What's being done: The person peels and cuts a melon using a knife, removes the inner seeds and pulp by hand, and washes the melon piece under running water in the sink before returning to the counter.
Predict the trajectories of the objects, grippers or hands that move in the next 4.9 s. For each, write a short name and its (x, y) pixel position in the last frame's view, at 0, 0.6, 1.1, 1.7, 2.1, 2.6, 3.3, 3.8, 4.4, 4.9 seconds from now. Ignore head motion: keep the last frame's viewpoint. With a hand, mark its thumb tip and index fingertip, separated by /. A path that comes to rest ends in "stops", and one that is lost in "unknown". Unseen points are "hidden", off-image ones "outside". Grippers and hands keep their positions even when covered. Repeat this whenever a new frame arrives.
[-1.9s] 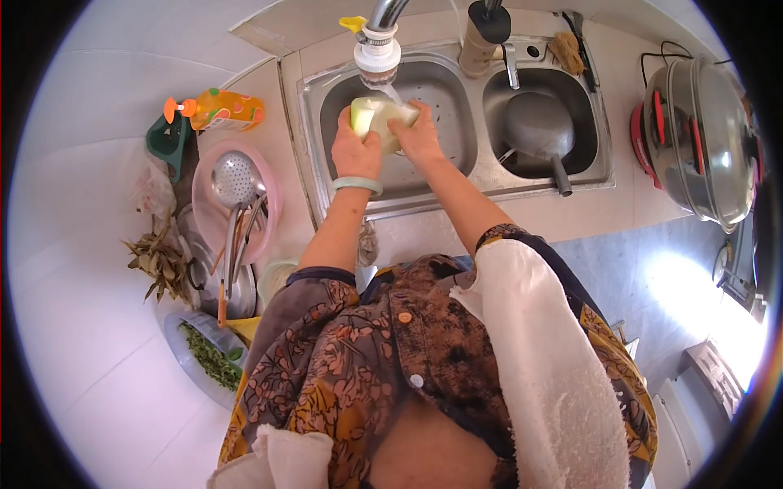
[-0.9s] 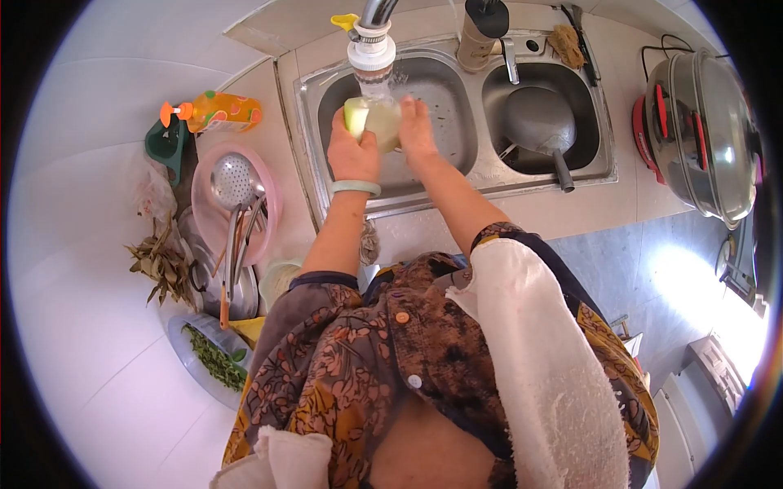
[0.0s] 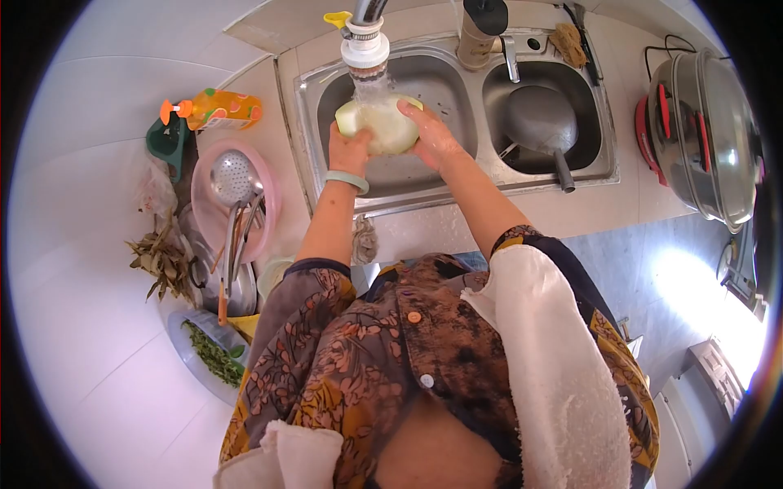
peeled hollowed melon piece: (379, 123) (409, 124) (379, 119) (414, 118) (380, 107) (390, 146) (426, 166) (418, 178) (407, 188) (402, 191)
metal faucet handle: (510, 60) (510, 60) (510, 60) (510, 60) (510, 60) (516, 44) (524, 51) (524, 51) (514, 43) (515, 51)
left hand: (370, 130)/(358, 115) (390, 101)/(374, 108) (378, 123)/(373, 119) (388, 115)/(401, 92) (365, 114)/(361, 96) (388, 150)/(381, 148) (431, 174)/(429, 171) (422, 187)/(422, 181) (411, 196)/(415, 191) (406, 197)/(409, 194)
right hand: (402, 101)/(394, 102) (411, 116)/(426, 106) (397, 117)/(399, 103) (437, 140)/(440, 124) (489, 91)/(489, 90) (519, 47)/(517, 45) (533, 130)/(515, 114) (528, 132)/(531, 110) (516, 21)/(515, 28) (514, 53)/(517, 53)

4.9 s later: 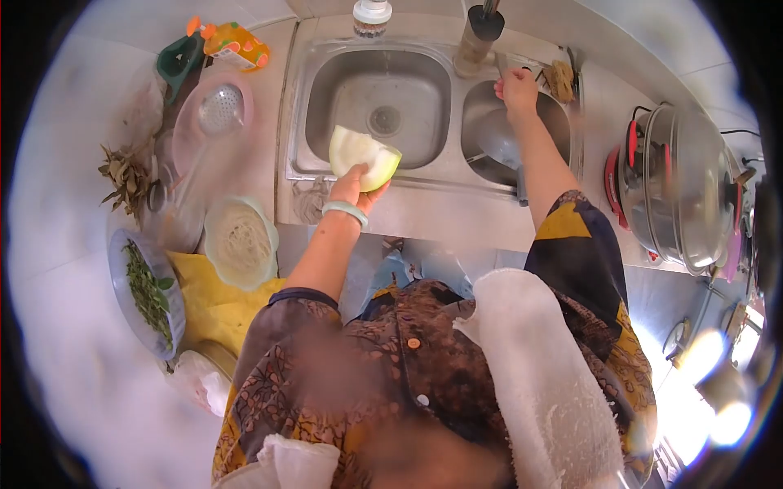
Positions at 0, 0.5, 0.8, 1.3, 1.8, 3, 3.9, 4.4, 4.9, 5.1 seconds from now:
peeled hollowed melon piece: (363, 158) (362, 153) (345, 166) (326, 169) (340, 187) (339, 189) (346, 195) (351, 197) (343, 195) (338, 196)
white towel with pink stripe: (541, 377) (541, 377) (541, 377) (671, 340) (198, 466) (223, 468) (197, 472) outside (540, 463) (561, 417)
left hand: (365, 163)/(369, 164) (362, 156)/(366, 157) (345, 173)/(348, 170) (324, 177)/(329, 173) (340, 194)/(343, 182) (338, 194)/(344, 187) (343, 200)/(346, 196) (349, 207)/(351, 201) (339, 203)/(343, 197) (336, 204)/(341, 199)
right hand: (503, 70)/(506, 72) (488, 162)/(494, 139) (633, 453)/(548, 447) outside outside outside outside outside outside outside

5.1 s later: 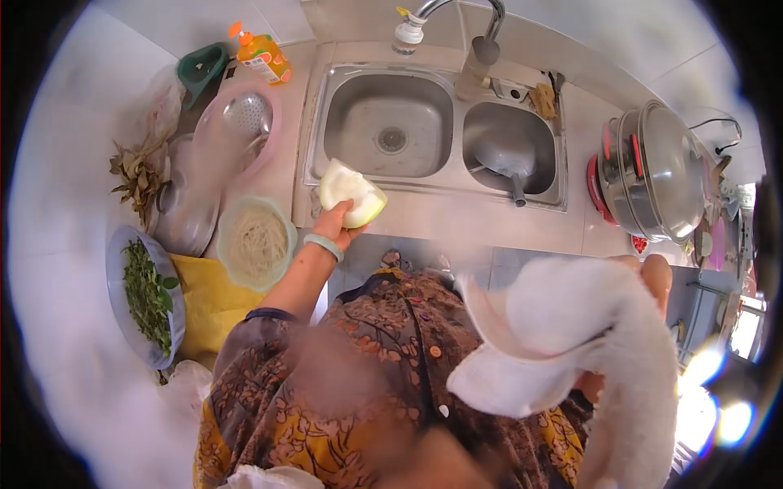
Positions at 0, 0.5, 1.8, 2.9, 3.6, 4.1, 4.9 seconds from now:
white towel with pink stripe: (581, 342) (518, 315) (581, 471) (477, 258) (668, 224) (613, 293) (458, 245)
right hand: (526, 448)/(481, 445) (538, 438)/(492, 432) outside (560, 378)/(509, 349) (619, 333)/(600, 298) (666, 362)/(658, 323) (580, 374)/(553, 328)

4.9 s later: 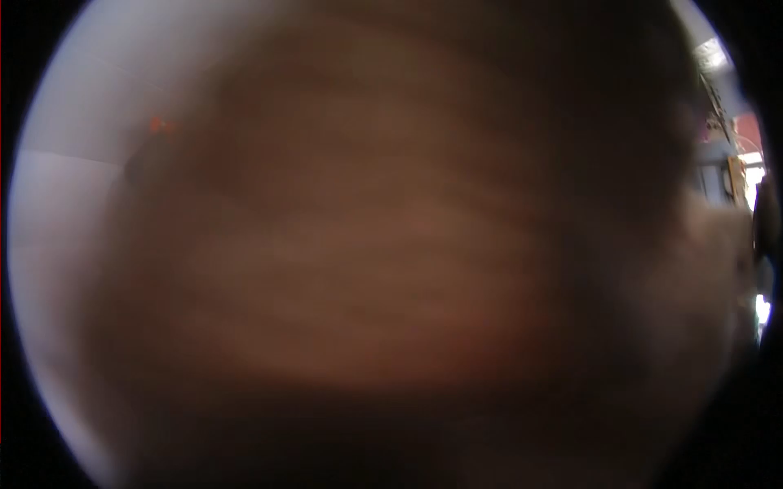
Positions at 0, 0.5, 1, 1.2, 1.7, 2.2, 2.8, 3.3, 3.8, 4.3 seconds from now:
peeled hollowed melon piece: (300, 231) (298, 232) (309, 222) (314, 221) (307, 218) (374, 239) (474, 209) (583, 233) (660, 185) (693, 158)
white towel with pink stripe: (404, 257) (671, 263) outside outside outside (647, 456) outside (453, 474) (681, 332) (681, 332)
left hand: (307, 242)/(313, 237) (297, 234)/(302, 229) (310, 227)/(314, 221) (313, 226)/(318, 220) (307, 224)/(311, 220) (379, 247)/(378, 238) (462, 206)/(471, 180) (579, 228)/(591, 215) (662, 195)/(656, 180) (695, 161)/(690, 153)
right hand: (597, 384)/(533, 344) (677, 371)/(627, 327) unknown

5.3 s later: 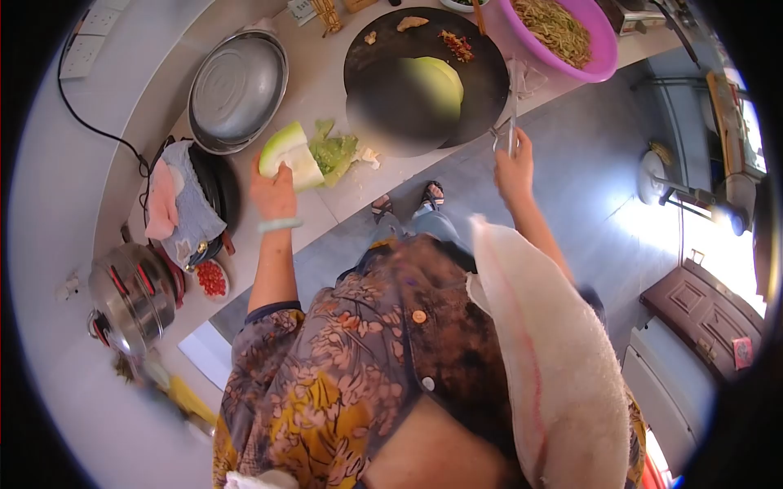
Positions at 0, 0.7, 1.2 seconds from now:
cleaver with wooden handle: (513, 112) (440, 139) (415, 114)
right hand: (495, 151)/(515, 133) (451, 167)/(453, 146) (446, 166)/(449, 144)

